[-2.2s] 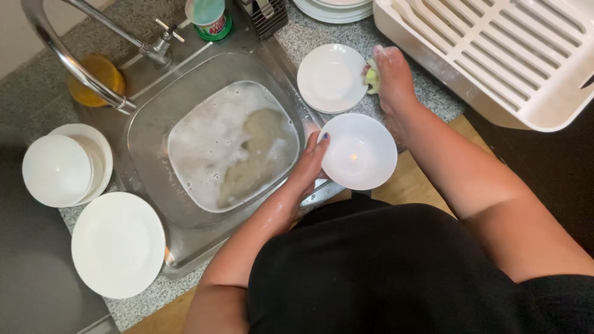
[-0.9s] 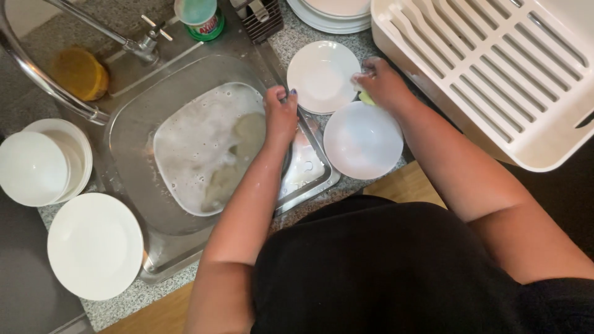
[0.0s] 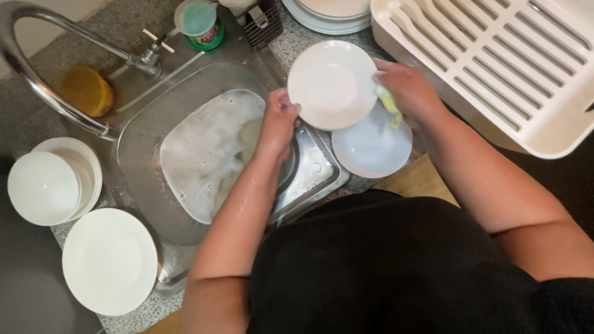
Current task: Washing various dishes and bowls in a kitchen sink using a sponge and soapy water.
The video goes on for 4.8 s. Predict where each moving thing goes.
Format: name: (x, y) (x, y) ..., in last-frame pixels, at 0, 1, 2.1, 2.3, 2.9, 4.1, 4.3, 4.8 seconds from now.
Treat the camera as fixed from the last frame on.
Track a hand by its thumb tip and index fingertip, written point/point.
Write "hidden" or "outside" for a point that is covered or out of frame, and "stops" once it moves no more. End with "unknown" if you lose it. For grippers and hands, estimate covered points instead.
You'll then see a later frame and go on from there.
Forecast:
yellow-green sponge: (389, 104) hidden (204, 188) (123, 216) (85, 180) (171, 168) (202, 158) (203, 186)
stack of small white plates: (333, 84) (364, 132) (351, 125) stops
white bowl: (44, 188) (44, 188) (44, 188) (44, 188) (59, 203) (135, 205) (158, 199) (226, 176)
left hand: (298, 107)/(292, 91) (330, 149)/(323, 131) (213, 202)/(191, 185) (130, 230)/(104, 212) (62, 227)/(37, 228) (123, 229)/(82, 210) (165, 221)/(137, 193) (206, 191)/(199, 183)
right hand: (375, 76)/(369, 63) (399, 128)/(398, 110) (201, 195)/(188, 174) (116, 224)/(107, 208) (81, 190)/(75, 172) (172, 173)/(161, 165) (194, 165)/(193, 149) (226, 196)/(202, 183)

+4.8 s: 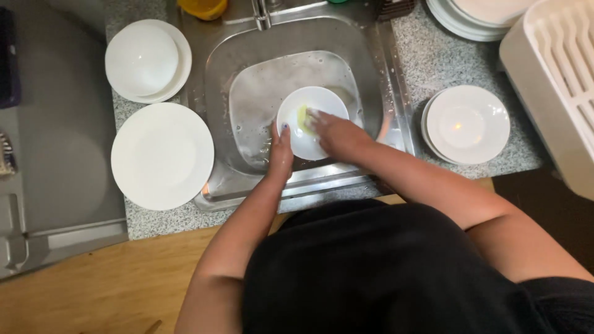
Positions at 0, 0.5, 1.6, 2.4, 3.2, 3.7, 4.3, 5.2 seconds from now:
yellow-green sponge: (304, 118) (317, 122) (318, 118) (310, 136) (313, 138) (327, 110) (345, 73) (302, 113)
white bowl: (313, 122) (307, 118) (307, 110) (314, 118) (315, 119) (322, 120) (325, 115) (310, 107)
left hand: (289, 128)/(278, 119) (283, 123)/(279, 115) (285, 117)/(281, 106) (282, 117)/(285, 113) (285, 115)/(293, 111) (289, 117)/(291, 112) (290, 116)/(302, 113) (279, 113)/(290, 106)
right hand: (320, 137)/(305, 114) (311, 140)/(321, 127) (309, 144)/(323, 126) (319, 152)/(308, 140) (310, 149)/(307, 132) (295, 147)/(285, 120) (331, 87)/(331, 84) (314, 134)/(301, 107)

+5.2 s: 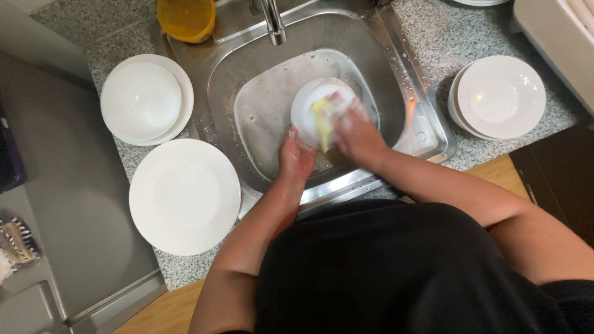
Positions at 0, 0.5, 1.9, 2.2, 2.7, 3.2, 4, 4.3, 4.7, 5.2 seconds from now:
yellow-green sponge: (322, 121) (311, 140) (361, 106) (334, 143) (319, 128) (328, 129) (349, 107) (333, 115) (332, 143) (346, 91)
white bowl: (324, 112) (320, 112) (324, 123) (329, 116) (335, 117) (340, 119) (331, 115) (334, 116) (332, 123) (336, 131)
left hand: (292, 125)/(301, 116) (288, 127)/(299, 116) (282, 124)/(297, 113) (293, 121)/(315, 113) (306, 125)/(302, 110) (309, 124)/(307, 107) (302, 122)/(299, 107) (304, 123)/(302, 108) (296, 125)/(303, 119) (308, 125)/(314, 126)
right hand: (338, 139)/(320, 115) (328, 151)/(314, 141) (354, 110)/(343, 102) (349, 152)/(334, 141) (337, 158)/(326, 143) (336, 156)/(333, 146) (350, 135)/(352, 118) (330, 154)/(325, 121) (347, 149)/(334, 137) (345, 105)/(346, 94)

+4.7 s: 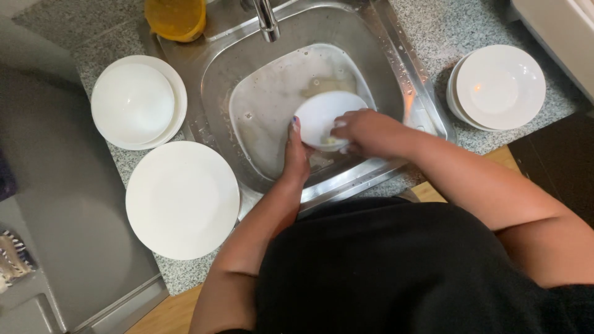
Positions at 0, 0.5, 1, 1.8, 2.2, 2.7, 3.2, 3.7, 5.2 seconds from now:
yellow-green sponge: (331, 140) (343, 87) (318, 107) (325, 93) (344, 88) (345, 129) (375, 104) (440, 107) hidden
white bowl: (489, 90) (489, 90) (489, 90) (489, 90) (489, 90) (489, 90) (489, 90) (489, 90) (483, 79)
stack of small white plates: (501, 86) (501, 86) (501, 86) (501, 86) (501, 86) (501, 86) (501, 86) (501, 86) (503, 73)
white bowl: (330, 120) (335, 128) (328, 122) (316, 119) (310, 115) (319, 130) (334, 123) (388, 129) (484, 146)
left hand: (294, 123)/(302, 117) (306, 123)/(312, 124) (299, 122)/(305, 119) (286, 125)/(296, 116) (276, 126)/(290, 112) (282, 124)/(300, 117) (304, 124)/(305, 112) (350, 118)/(355, 107) (479, 112)/(478, 95)
right hand: (346, 146)/(333, 134) (342, 101)/(344, 89) (318, 124)/(315, 107) (321, 126)/(317, 100) (329, 125)/(329, 94) (342, 139)/(334, 127) (368, 114)/(367, 94) (432, 117)/(432, 93) (548, 76)/(541, 52)

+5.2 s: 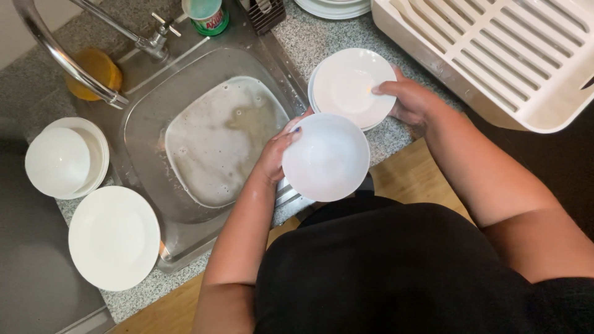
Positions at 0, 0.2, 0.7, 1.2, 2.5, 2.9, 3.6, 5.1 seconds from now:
yellow-green sponge: hidden hidden hidden hidden hidden hidden (342, 73) (133, 130)
white bowl: (348, 92) (349, 87) (346, 61) (358, 78) hidden hidden hidden (316, 104)
stack of small white plates: (355, 87) (356, 82) (354, 56) (366, 73) (358, 90) (361, 91) (354, 88) (354, 88)
white bowl: (326, 157) (321, 150) (336, 104) stops
white bowl: (58, 161) (58, 161) (58, 161) (58, 161) (58, 161) (58, 161) (58, 161) (86, 147)
left hand: (300, 133)/(314, 115) (294, 123)/(310, 108) (321, 96)/(326, 84) (329, 82)/(334, 73) (329, 90)/(323, 74) (333, 95)/(321, 74) (325, 107)/(304, 83) (95, 184)/(60, 173)
right hand: (375, 90)/(384, 65) (377, 89)/(365, 77) (381, 59)/(370, 41) (394, 71)/(384, 58) (379, 85)/(388, 65) (387, 80)/(389, 53) (338, 99)/(325, 70) (123, 140)/(121, 115)

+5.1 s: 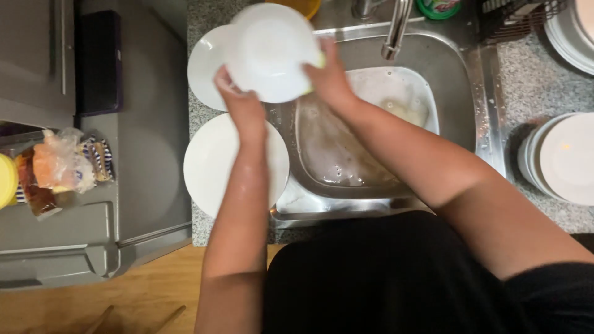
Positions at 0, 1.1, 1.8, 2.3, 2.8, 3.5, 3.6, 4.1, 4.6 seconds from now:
yellow-green sponge: (319, 60) (360, 136) (386, 109) (382, 101) (379, 107) (375, 115) (365, 132) (376, 105) (353, 145)
white bowl: (273, 53) (373, 122) (371, 119) (366, 125) (372, 122) (379, 124) (381, 121) (375, 122) (357, 111)
left hand: (252, 95)/(230, 64) (342, 119)/(343, 113) (342, 120)/(336, 112) (340, 121)/(339, 116) (340, 120)/(341, 117) (366, 140)/(370, 130) (366, 139)/(369, 128) (361, 134)/(365, 122) (336, 122)/(342, 112)
right hand: (305, 65)/(317, 39) (369, 164)/(359, 147) (387, 147)/(383, 124) (377, 141)/(382, 108) (388, 152)/(380, 146) (395, 139)/(385, 124) (382, 149)/(368, 127) (391, 124)/(374, 112) (364, 174)/(354, 147)

